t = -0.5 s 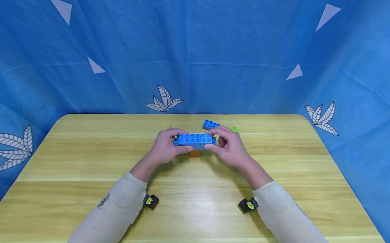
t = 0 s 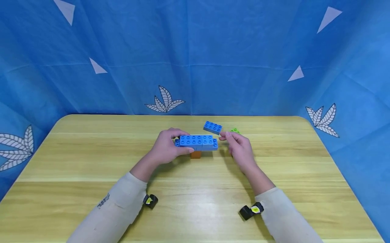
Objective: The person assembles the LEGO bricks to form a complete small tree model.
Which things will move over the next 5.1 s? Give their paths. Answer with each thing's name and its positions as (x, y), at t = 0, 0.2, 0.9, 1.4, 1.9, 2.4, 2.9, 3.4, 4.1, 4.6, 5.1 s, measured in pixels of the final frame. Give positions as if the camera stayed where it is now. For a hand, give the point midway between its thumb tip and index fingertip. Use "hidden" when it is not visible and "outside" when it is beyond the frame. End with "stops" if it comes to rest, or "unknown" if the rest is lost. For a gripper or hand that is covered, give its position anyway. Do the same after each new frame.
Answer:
blue 2x4 LEGO brick: (213, 128) (213, 128) (213, 128) (212, 127) (209, 125) (202, 135) (199, 137) stops
right hand: (224, 133) (221, 136) (219, 127) (219, 128) (217, 128) (210, 135) (207, 137) stops

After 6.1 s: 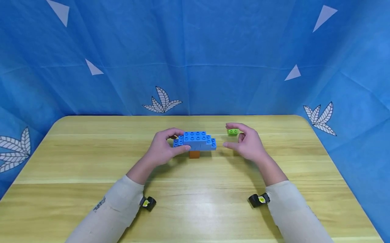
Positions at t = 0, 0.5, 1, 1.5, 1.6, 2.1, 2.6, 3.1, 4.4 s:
lime green 2x2 LEGO brick: (233, 131) (233, 131) (227, 132) (215, 126) (213, 127) (198, 131) (194, 132) (191, 134) (194, 131)
left hand: (190, 141) (190, 141) (189, 141) (190, 140) (190, 140) (190, 140) (190, 140) (191, 140) (178, 142)
right hand: (225, 134) (234, 130) (229, 131) (217, 127) (215, 127) (201, 131) (196, 134) (195, 135) (214, 143)

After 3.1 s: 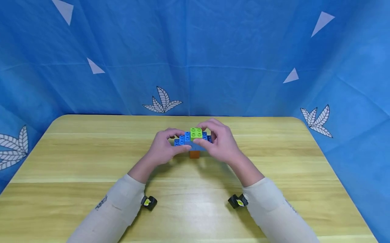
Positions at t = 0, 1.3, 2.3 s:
blue LEGO tree assembly with orange trunk: (195, 147) (195, 147) (194, 138)
blue 2x4 LEGO brick: (194, 140) (196, 138) (193, 124)
lime green 2x2 LEGO brick: (196, 134) (196, 131) (193, 119)
left hand: (191, 140) (178, 142) (178, 136)
right hand: (196, 135) (214, 143) (211, 135)

